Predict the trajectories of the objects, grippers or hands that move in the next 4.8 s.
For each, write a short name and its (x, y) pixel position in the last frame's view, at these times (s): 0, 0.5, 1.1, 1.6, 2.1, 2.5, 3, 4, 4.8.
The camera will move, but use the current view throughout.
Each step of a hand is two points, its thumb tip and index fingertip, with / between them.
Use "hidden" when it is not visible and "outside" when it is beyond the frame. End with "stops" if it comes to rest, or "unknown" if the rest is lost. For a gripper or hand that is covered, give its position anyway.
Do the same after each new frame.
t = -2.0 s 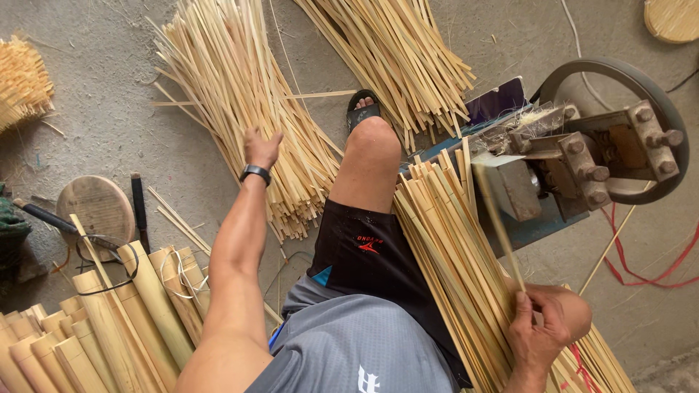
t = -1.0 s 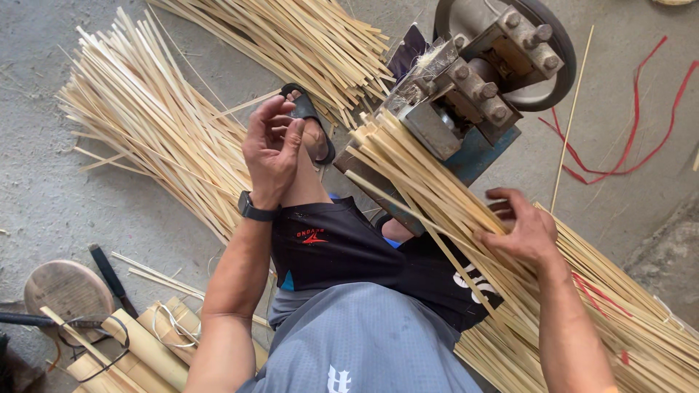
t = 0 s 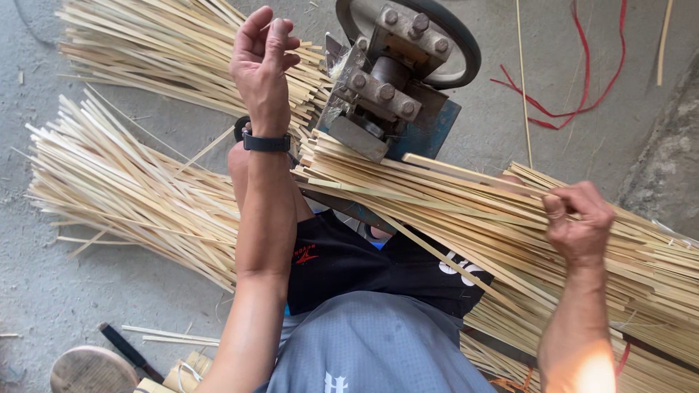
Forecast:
flat bamboo strip: (513, 187) (437, 130) (273, 28) hidden hidden hidden hidden hidden hidden
flat bamboo strip: hidden hidden (521, 181) (445, 139) (308, 61) (265, 32) hidden hidden hidden
flat bamboo strip: hidden hidden hidden hidden hidden hidden (525, 175) (266, 44) hidden
flat bamboo strip: hidden hidden hidden hidden hidden hidden hidden (499, 197) (446, 136)
left hand: (279, 28)/(268, 12) (287, 33)/(287, 17) (275, 26)/(278, 6) (255, 27)/(269, 16) (263, 25)/(280, 22) (259, 19)/(276, 17) (242, 27)/(267, 11) (240, 26)/(262, 24) (266, 29)/(283, 28)
right hand: (542, 194)/(548, 197) (476, 177)/(483, 165) (544, 194)/(546, 192) (492, 179)/(497, 169) (455, 201)/(466, 188) (476, 199)/(480, 196) (541, 180)/(546, 182) (508, 203)/(508, 197) (461, 196)/(467, 188)

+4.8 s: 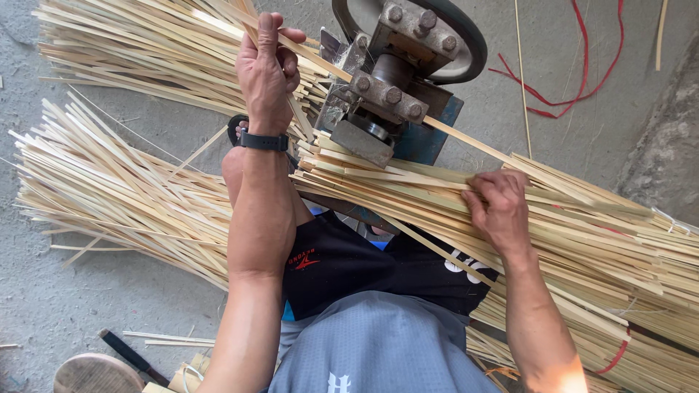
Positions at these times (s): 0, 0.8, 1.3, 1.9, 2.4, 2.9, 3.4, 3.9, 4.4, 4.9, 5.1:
small bunch of thin bamboo strips: (260, 46) (233, 45) (259, 51) (253, 46) (249, 44) (262, 52) (240, 47) (248, 47) (255, 47) (236, 44) (239, 45)
flat bamboo strip: hidden (483, 151) (339, 69) (267, 36) hidden hidden hidden hidden hidden hidden hidden
flat bamboo strip: hidden hidden hidden (499, 196) (504, 161) (378, 93) (261, 43) hidden hidden hidden hidden
flat bamboo strip: hidden hidden hidden hidden hidden hidden (541, 177) (432, 126) (269, 32) hidden hidden
flat bamboo strip: hidden hidden hidden hidden hidden hidden hidden hidden (487, 192) (537, 176) (525, 168)
left hand: (263, 22)/(281, 21) (209, 28)/(236, 21) (263, 18)/(277, 27) (245, 17)/(262, 13) (242, 23)/(260, 20) (269, 18)/(285, 23) (230, 20)/(252, 16) (264, 26)/(264, 21) (267, 21)/(275, 23) (219, 23)/(242, 17) (232, 25)/(252, 21)
right hand: (464, 191)/(469, 183) (481, 162)/(486, 147) (464, 185)/(470, 189) (493, 203)/(493, 200) (510, 166)/(514, 159) (465, 186)/(470, 181) (552, 180)/(553, 181) (456, 179)/(464, 171) (480, 193)/(483, 189) (538, 185)/(542, 176) (540, 179)/(542, 170)

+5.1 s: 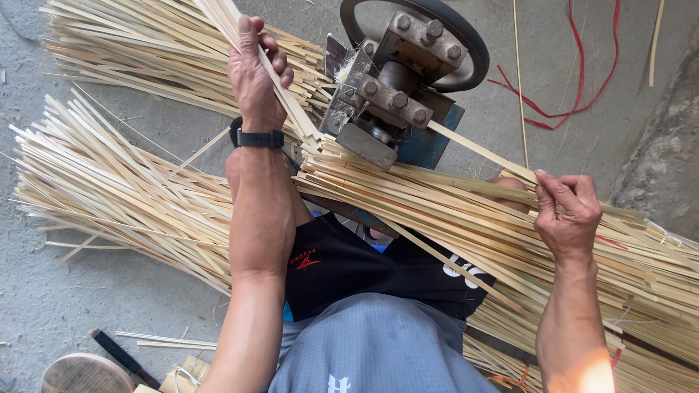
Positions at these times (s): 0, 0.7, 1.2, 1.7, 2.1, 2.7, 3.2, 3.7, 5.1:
small bunch of thin bamboo strips: (246, 46) (265, 48) (242, 46) (256, 46) (265, 47) (237, 45) (259, 48) (237, 46) (233, 47)
flat bamboo strip: (524, 174) (435, 129) (265, 45) hidden hidden hidden hidden hidden hidden
flat bamboo strip: hidden hidden (524, 196) (446, 136) (333, 72) hidden hidden hidden hidden
flat bamboo strip: hidden hidden hidden hidden hidden (488, 156) (344, 69) (260, 52) hidden
left hand: (240, 26)/(259, 23) (277, 23)/(284, 23) (227, 22)/(250, 17) (267, 30)/(272, 26) (275, 23)/(281, 21) (227, 24)/(243, 22) (271, 24)/(271, 20) (233, 21)/(245, 24) (229, 20)/(242, 30)
right hand: (539, 185)/(541, 176) (463, 188)/(469, 184) (528, 201)/(530, 192) (465, 181)/(466, 171) (484, 189)/(485, 189) (494, 176)/(496, 164) (470, 189)/(471, 191) (565, 206)/(567, 199) (547, 198)/(558, 190)

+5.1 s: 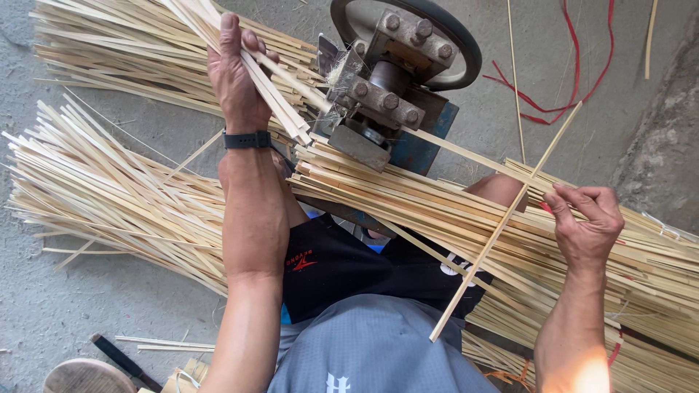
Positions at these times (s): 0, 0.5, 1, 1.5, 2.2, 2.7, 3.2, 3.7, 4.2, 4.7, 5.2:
small bunch of thin bamboo strips: (232, 48) (260, 48) (268, 55) (238, 46) (267, 51) (235, 44) (246, 45) (263, 48) (245, 47) (266, 51) (248, 50)
flat bamboo strip: (541, 186) (487, 157) (347, 79) (270, 57) hidden hidden hidden hidden hidden hidden hidden
flat bamboo strip: (506, 221) (506, 221) (512, 213) (492, 161) (313, 63) hidden hidden hidden hidden hidden hidden
flat bamboo strip: hidden hidden hidden hidden hidden (541, 188) (440, 131) (282, 31) hidden hidden hidden
flat bamboo strip: hidden hidden hidden hidden hidden hidden hidden (525, 198) (492, 159) (345, 81) (265, 45)
left hand: (227, 21)/(240, 30) (283, 38)/(273, 24) (282, 30)/(280, 23) (235, 22)/(246, 32) (279, 31)/(279, 20) (229, 21)/(243, 27) (244, 30)/(258, 23) (272, 24)/(270, 13) (247, 23)/(253, 29) (277, 30)/(269, 15) (242, 24)/(254, 21)
right hand: (549, 197)/(559, 188) (519, 187)/(520, 176) (495, 240)/(482, 230) (485, 168)/(492, 146) (483, 197)/(485, 199) (561, 189)/(562, 194) (472, 196)/(474, 194) (541, 206)/(544, 199) (517, 183)/(522, 174) (474, 206)/(477, 201) (584, 213)/(588, 231)

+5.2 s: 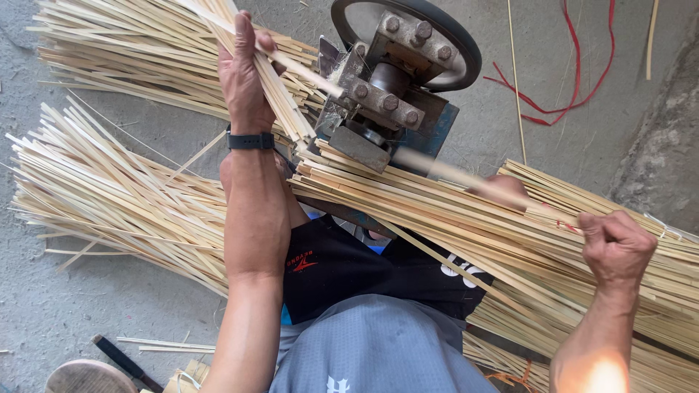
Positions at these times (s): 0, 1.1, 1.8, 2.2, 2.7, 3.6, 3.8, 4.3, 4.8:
small bunch of thin bamboo strips: (246, 52) (259, 52) (260, 52) (271, 52) (242, 50) (250, 49) (231, 45) (266, 51) (248, 51)
flat bamboo strip: (541, 210) (267, 43) hidden hidden hidden hidden hidden hidden hidden
flat bamboo strip: hidden (535, 198) (436, 126) (279, 35) hidden hidden hidden hidden hidden
flat bamboo strip: hidden hidden hidden hidden (519, 179) (257, 44) hidden hidden hidden
flat bamboo strip: hidden hidden hidden hidden hidden (549, 197) (510, 174) (380, 102) (253, 42)
left hand: (239, 27)/(251, 24) (269, 34)/(268, 20) (277, 39)/(258, 17) (288, 35)/(277, 17) (247, 31)/(252, 38) (249, 27)/(256, 33) (228, 26)/(238, 33) (287, 39)/(281, 31) (251, 29)/(252, 29)
right hand: (582, 213)/(586, 231) (558, 209)/(562, 206) (472, 198)/(473, 188) (505, 209)/(506, 207) (531, 185)/(533, 181) (557, 201)/(562, 200) (522, 183)/(527, 176) (462, 204)/(465, 198) (565, 213)/(569, 210)

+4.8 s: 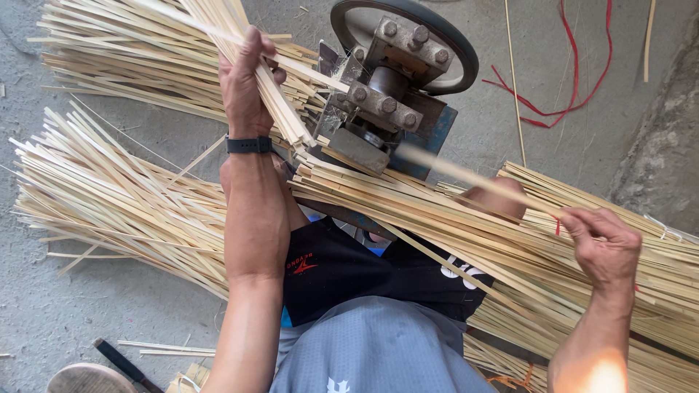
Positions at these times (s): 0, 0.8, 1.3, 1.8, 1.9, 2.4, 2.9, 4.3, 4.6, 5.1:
small bunch of thin bamboo strips: (246, 55) (260, 55) (261, 55) (226, 49) (236, 54) (258, 54) (229, 51) (231, 56) (249, 57) (236, 55)
flat bamboo strip: (541, 206) (446, 142) (294, 60) hidden hidden hidden hidden hidden hidden hidden
flat bamboo strip: hidden hidden (523, 207) (510, 176) (467, 152) (305, 67) hidden hidden hidden hidden
flat bamboo strip: hidden hidden hidden hidden hidden hidden hidden (471, 153) (364, 96) (234, 37)
left hand: (249, 33)/(250, 34) (286, 49)/(270, 28) (274, 39)/(267, 23) (226, 25)/(234, 34) (239, 35)/(238, 31) (279, 41)/(263, 21) (231, 29)/(236, 26) (233, 37)/(233, 30) (271, 40)/(261, 31) (237, 30)/(244, 27)
right hand: (563, 213)/(566, 210) (494, 188)/(496, 181) (527, 216)/(528, 206) (521, 190)/(527, 181) (503, 193)/(511, 183) (480, 207)/(482, 204) (587, 215)/(588, 218) (510, 181)/(514, 175) (458, 206)/(459, 203) (565, 203)/(567, 204)

